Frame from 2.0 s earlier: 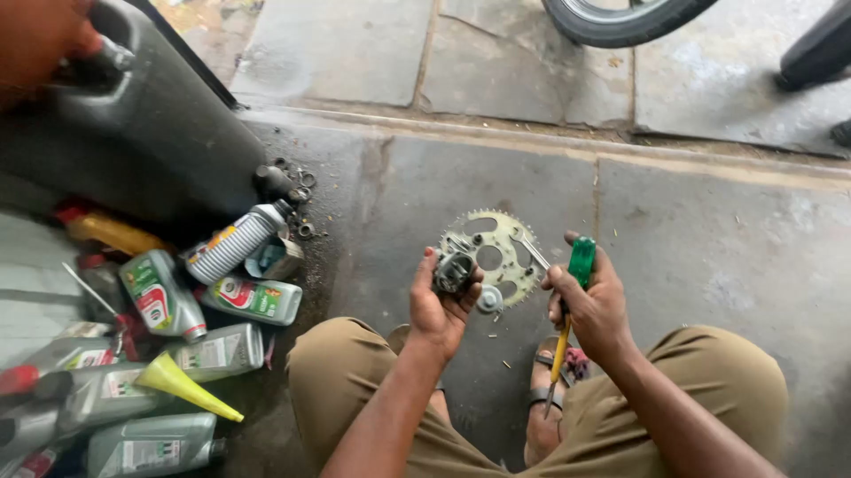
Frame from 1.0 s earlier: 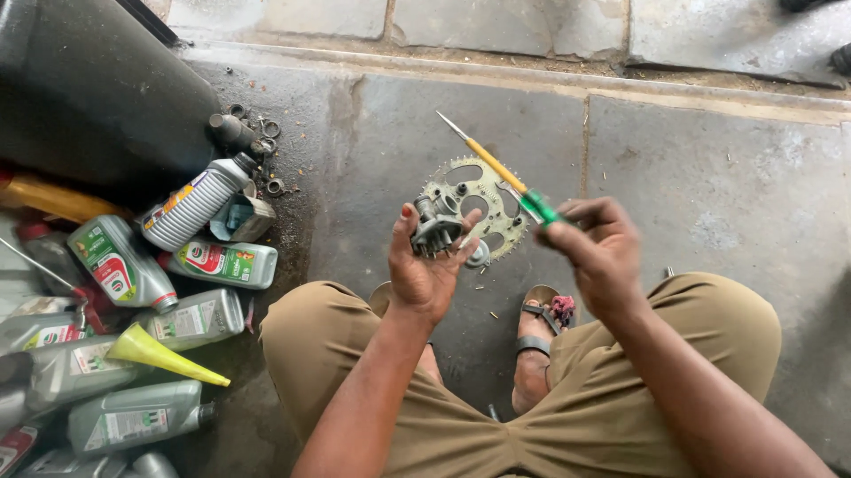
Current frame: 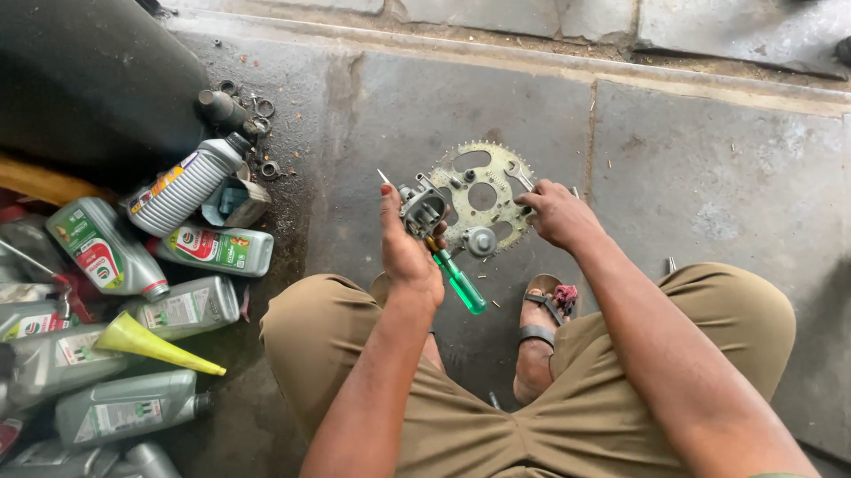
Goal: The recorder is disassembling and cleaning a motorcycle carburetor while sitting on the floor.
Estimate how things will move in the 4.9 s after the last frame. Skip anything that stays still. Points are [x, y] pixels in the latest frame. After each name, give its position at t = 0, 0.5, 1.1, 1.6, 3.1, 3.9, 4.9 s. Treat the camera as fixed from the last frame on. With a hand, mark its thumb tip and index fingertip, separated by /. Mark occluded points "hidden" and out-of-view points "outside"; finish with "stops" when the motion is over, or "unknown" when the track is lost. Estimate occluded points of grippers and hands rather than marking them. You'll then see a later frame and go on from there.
grey metal carburetor body: [423, 212] [423, 209] [441, 213] [471, 237] [463, 237] [446, 234] [438, 238]
green-handled screwdriver with yellow shaft: [440, 252] [439, 250] [454, 263] [457, 258] [465, 274] [452, 266] [444, 269]
small dark metal cylinder (throttle slide): [527, 210] [533, 191] [547, 199] [549, 206] [552, 236] [616, 177] [576, 191]
left hand: [383, 192]/[422, 195] [383, 190]/[423, 194] [400, 192]/[445, 204] [451, 211]/[469, 210] [431, 203]/[472, 213] [416, 203]/[448, 209] [410, 207]/[441, 212]
right hand: [530, 220]/[515, 200] [529, 199]/[524, 190] [564, 198]/[540, 196] [552, 207]/[536, 197] [541, 205]/[515, 210] [630, 160]/[603, 162] [590, 198]/[570, 177]

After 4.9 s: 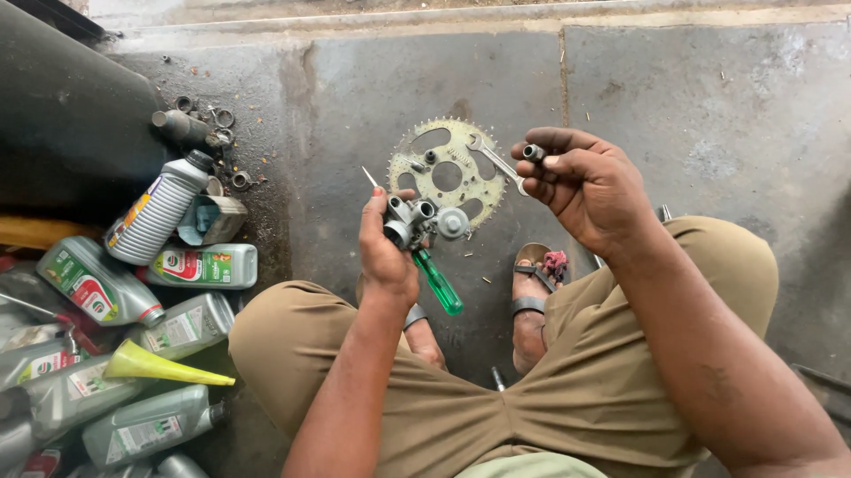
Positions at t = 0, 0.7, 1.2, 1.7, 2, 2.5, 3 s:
grey metal carburetor body: [408, 222] [429, 236] [423, 232] [392, 222] [380, 221] [372, 215] [379, 212]
green-handled screwdriver with yellow shaft: [419, 252] [439, 249] [438, 249] [412, 246] [403, 245] stops
small dark metal cylinder (throttle slide): [533, 154] [524, 161] [521, 163] [513, 161] [518, 165] [504, 191] [503, 191]
left hand: [374, 195]/[407, 194] [398, 209]/[442, 201] [388, 205]/[435, 197] [354, 201]/[390, 191] [338, 201]/[367, 190] [328, 203]/[351, 190] [334, 198]/[367, 187]
right hand: [556, 158]/[532, 139] [548, 166]/[524, 146] [545, 167]/[521, 147] [516, 164]/[511, 153] [515, 169]/[517, 153] [507, 195]/[500, 185] [515, 181]/[504, 166]

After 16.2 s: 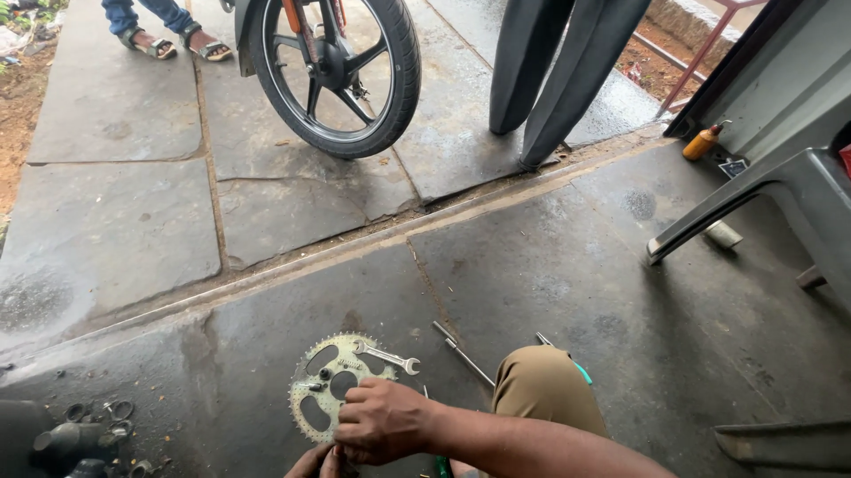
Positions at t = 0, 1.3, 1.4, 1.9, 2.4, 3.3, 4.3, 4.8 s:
grey metal carburetor body: hidden hidden hidden [310, 475] [305, 457] outside outside outside
right hand: [341, 446]/[355, 432] [355, 402]/[343, 390] [352, 426]/[344, 419] [380, 349]/[380, 351] [347, 400]/[329, 382] [357, 411]/[354, 408] [344, 422]/[350, 413] [335, 461]/[328, 451]

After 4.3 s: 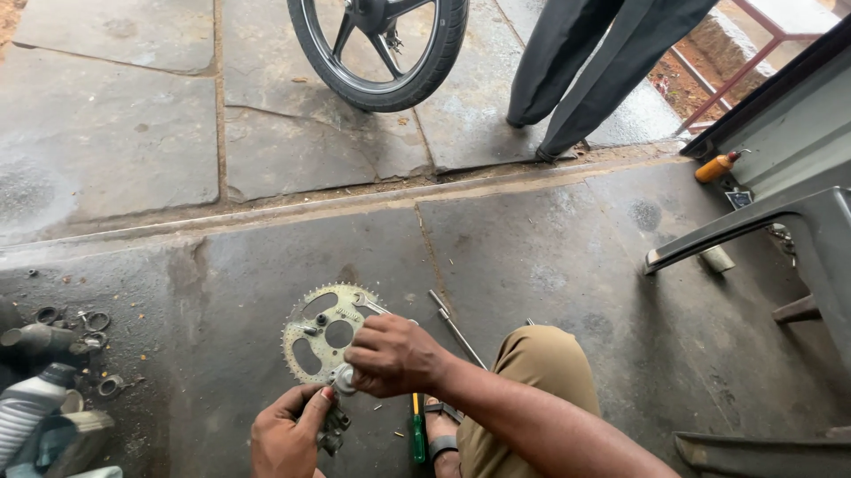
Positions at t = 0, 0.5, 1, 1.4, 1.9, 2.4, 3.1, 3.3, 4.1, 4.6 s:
grey metal carburetor body: [330, 425] [332, 432] [322, 411] [319, 408] [316, 403] [312, 398] [327, 403] [317, 405] [307, 397] [334, 407]
left hand: [325, 393]/[328, 392] [324, 395]/[328, 391] [321, 388]/[319, 383] [333, 389]/[330, 379] [340, 384]/[338, 378] [312, 367]/[309, 360] [329, 374]/[332, 368] [317, 374]/[319, 367] [320, 375]/[321, 366] [324, 371]/[331, 368]
right hand: [351, 366]/[358, 358] [340, 400]/[335, 389] [364, 349]/[356, 333] [350, 382]/[351, 378] [377, 355]/[382, 350] [359, 328]/[346, 299] [346, 365]/[346, 357] [381, 315]/[376, 312] [363, 334]/[358, 334] [346, 368]/[327, 341]

